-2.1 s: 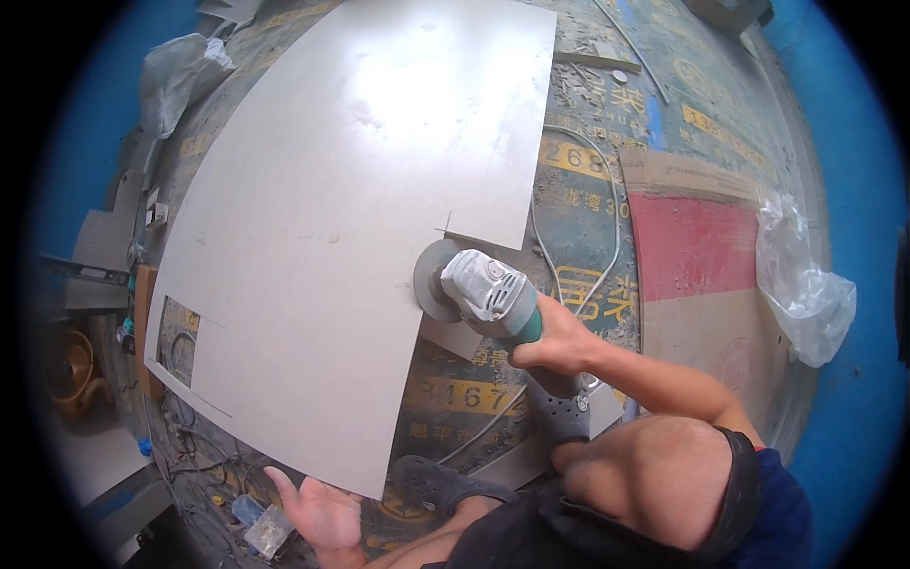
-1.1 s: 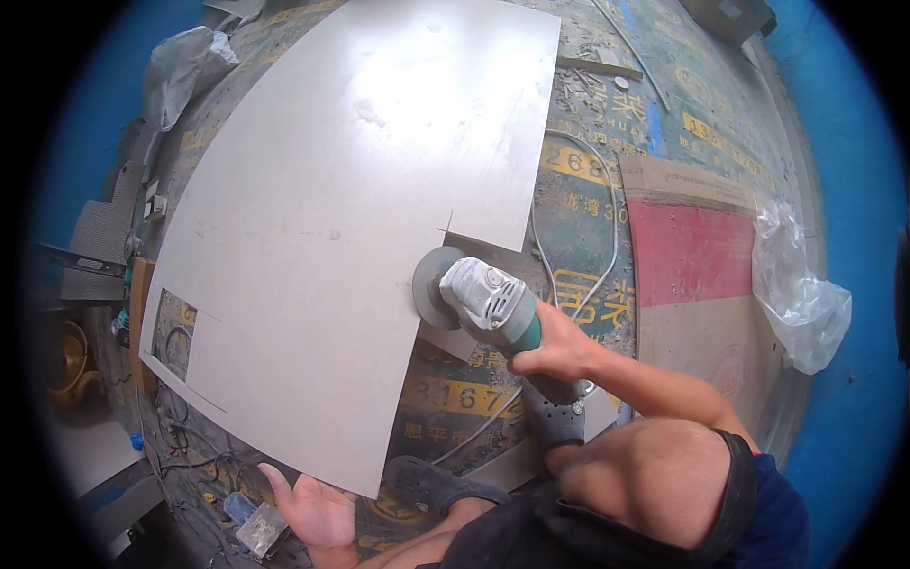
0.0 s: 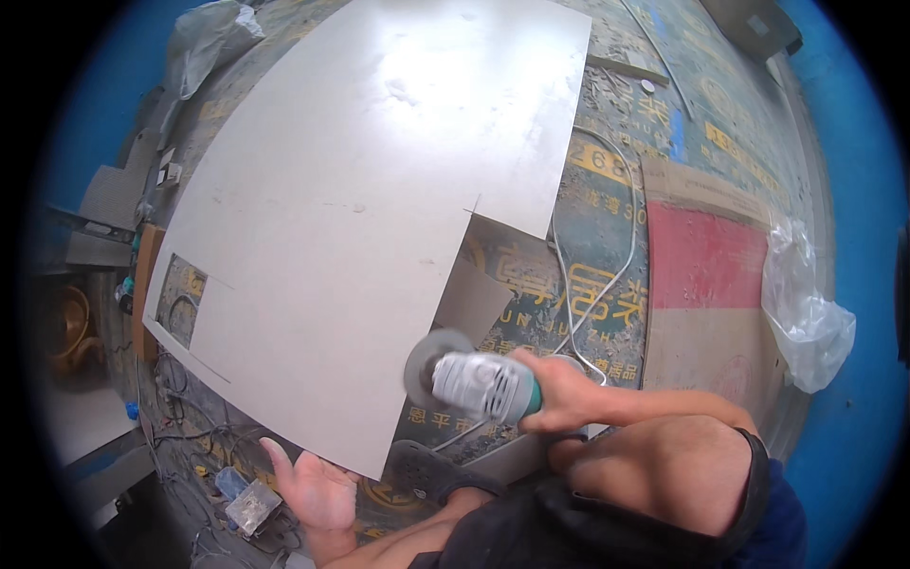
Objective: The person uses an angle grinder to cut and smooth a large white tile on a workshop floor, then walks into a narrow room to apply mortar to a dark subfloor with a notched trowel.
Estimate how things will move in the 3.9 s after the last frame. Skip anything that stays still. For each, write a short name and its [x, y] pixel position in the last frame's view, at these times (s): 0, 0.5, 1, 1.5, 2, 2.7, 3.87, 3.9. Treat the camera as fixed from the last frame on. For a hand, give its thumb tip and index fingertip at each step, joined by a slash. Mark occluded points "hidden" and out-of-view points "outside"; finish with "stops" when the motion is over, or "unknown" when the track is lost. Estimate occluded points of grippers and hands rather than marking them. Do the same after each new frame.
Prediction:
green and silver angle grinder: [495, 387] [521, 320] [483, 442] [533, 362] [576, 303] [555, 309] [544, 315] [545, 315]
large white tile with cutouts: [367, 211] [365, 213] [350, 216] [344, 226] [344, 229] [346, 234] [341, 242] [341, 242]
right hand: [525, 421]/[512, 369] [538, 374]/[523, 317] [523, 452]/[482, 412] [558, 411]/[526, 368] [604, 315]/[555, 310] [572, 322]/[535, 310] [562, 324]/[526, 307] [562, 324]/[526, 308]

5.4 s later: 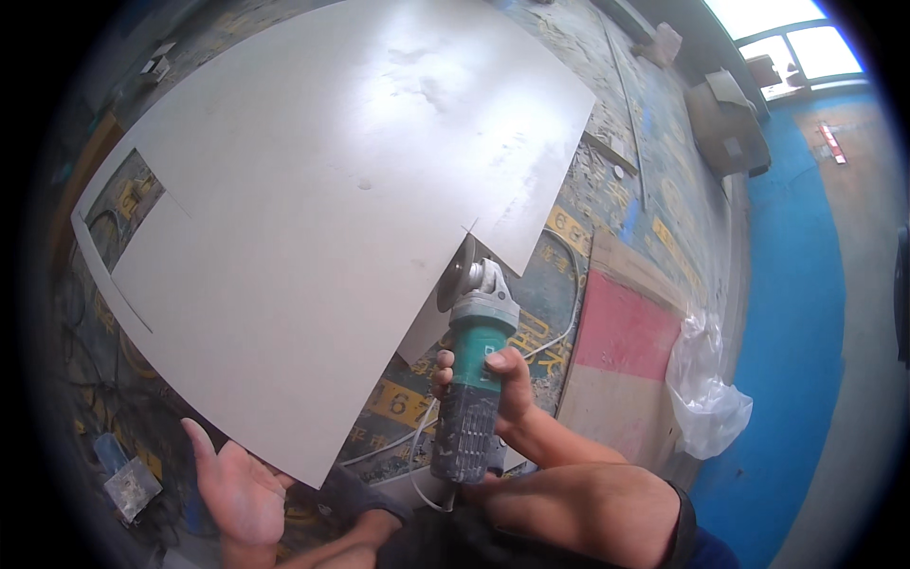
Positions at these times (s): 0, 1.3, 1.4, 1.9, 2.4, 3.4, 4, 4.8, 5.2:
green and silver angle grinder: [476, 353] [548, 354] [603, 338] [615, 350] [554, 321] [610, 311] [631, 404] [661, 362] hidden
large white tile with cutouts: [334, 206] [360, 158] [383, 168] [372, 155] [402, 125] stops
left hand: [180, 416]/[266, 395] [230, 382]/[277, 366] [237, 376]/[279, 363] [262, 368]/[282, 370] [474, 439]/[459, 372] [577, 396]/[562, 370] [361, 339]/[341, 319] [321, 353]/[311, 345] [294, 371]/[303, 377]
right hand: [495, 358]/[454, 349] [564, 400]/[523, 357] [600, 376]/[570, 333] [616, 358]/[593, 340] [567, 330]/[537, 313] [617, 327]/[593, 319] [613, 413]/[633, 413] [655, 350]/[650, 334] [585, 408]/[568, 393]

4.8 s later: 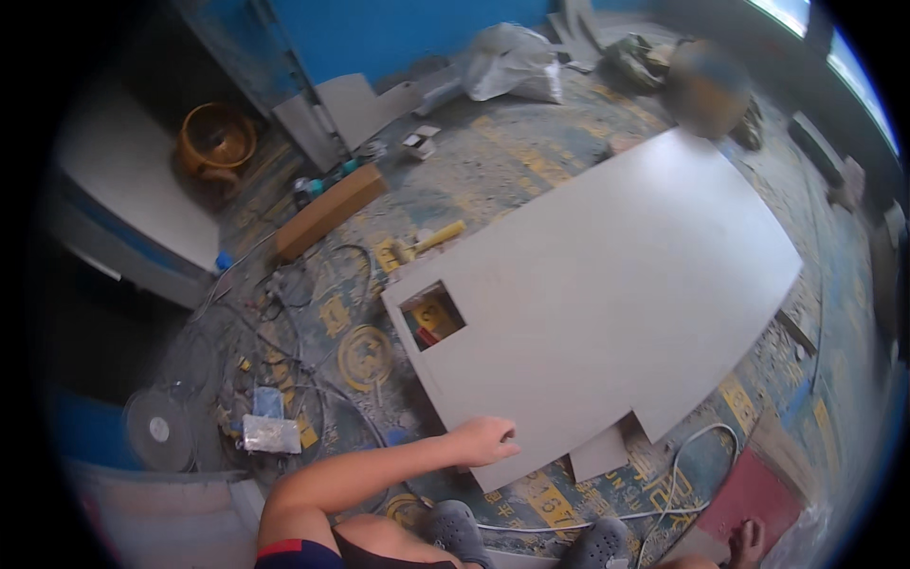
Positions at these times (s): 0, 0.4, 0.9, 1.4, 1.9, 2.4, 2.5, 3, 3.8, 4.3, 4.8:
left hand: [513, 449]/[507, 439] [490, 455]/[493, 460] outside [166, 469]/[180, 463] [131, 304]/[146, 311] [142, 205]/[147, 215] [146, 178]/[151, 184] [197, 112]/[201, 116] [223, 28]/[214, 38] [201, 55]/[199, 59] [344, 30]/[347, 36]
right hand: [748, 531]/[753, 517] [667, 552]/[664, 539] outside [352, 154]/[348, 173] [221, 65]/[230, 79] [211, 89]/[218, 99] [195, 84]/[201, 94] [206, 105]/[206, 119] [319, 12]/[320, 17] outside [402, 40]/[409, 41]

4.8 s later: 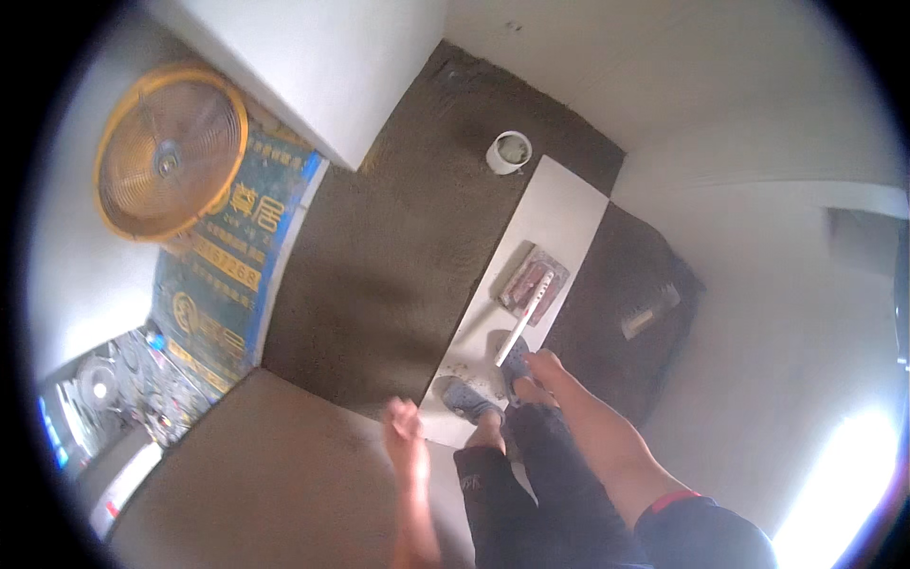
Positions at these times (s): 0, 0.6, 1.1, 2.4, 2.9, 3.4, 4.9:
notched steel trowel: [651, 309] [651, 309] [652, 313] [627, 312] [644, 294] [554, 242] [390, 382]
left hand: [409, 412]/[403, 407] [472, 398]/[456, 381] [436, 328]/[429, 320] [434, 319]/[427, 310] [457, 335]/[448, 324] [530, 421]/[529, 404] [518, 460]/[509, 447]
right hand: [520, 362]/[526, 365] [549, 282]/[550, 287] [640, 319]/[641, 323] [634, 314]/[633, 316] [644, 306]/[644, 306] [566, 271]/[567, 261] [413, 403]/[408, 392]

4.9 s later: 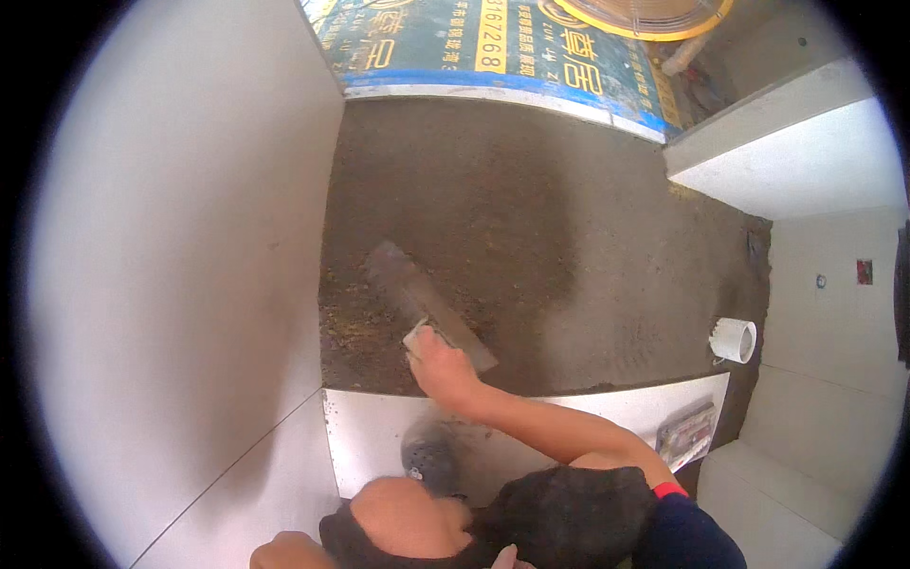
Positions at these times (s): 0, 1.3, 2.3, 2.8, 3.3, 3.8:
notched steel trowel: [429, 306] [413, 334] [401, 188] [376, 321] [384, 327] [411, 343]
right hand: [411, 357]/[424, 341] [436, 371]/[443, 348] [403, 173]/[429, 173] [388, 334]/[413, 319] [399, 342]/[424, 325] [429, 389]/[436, 364]

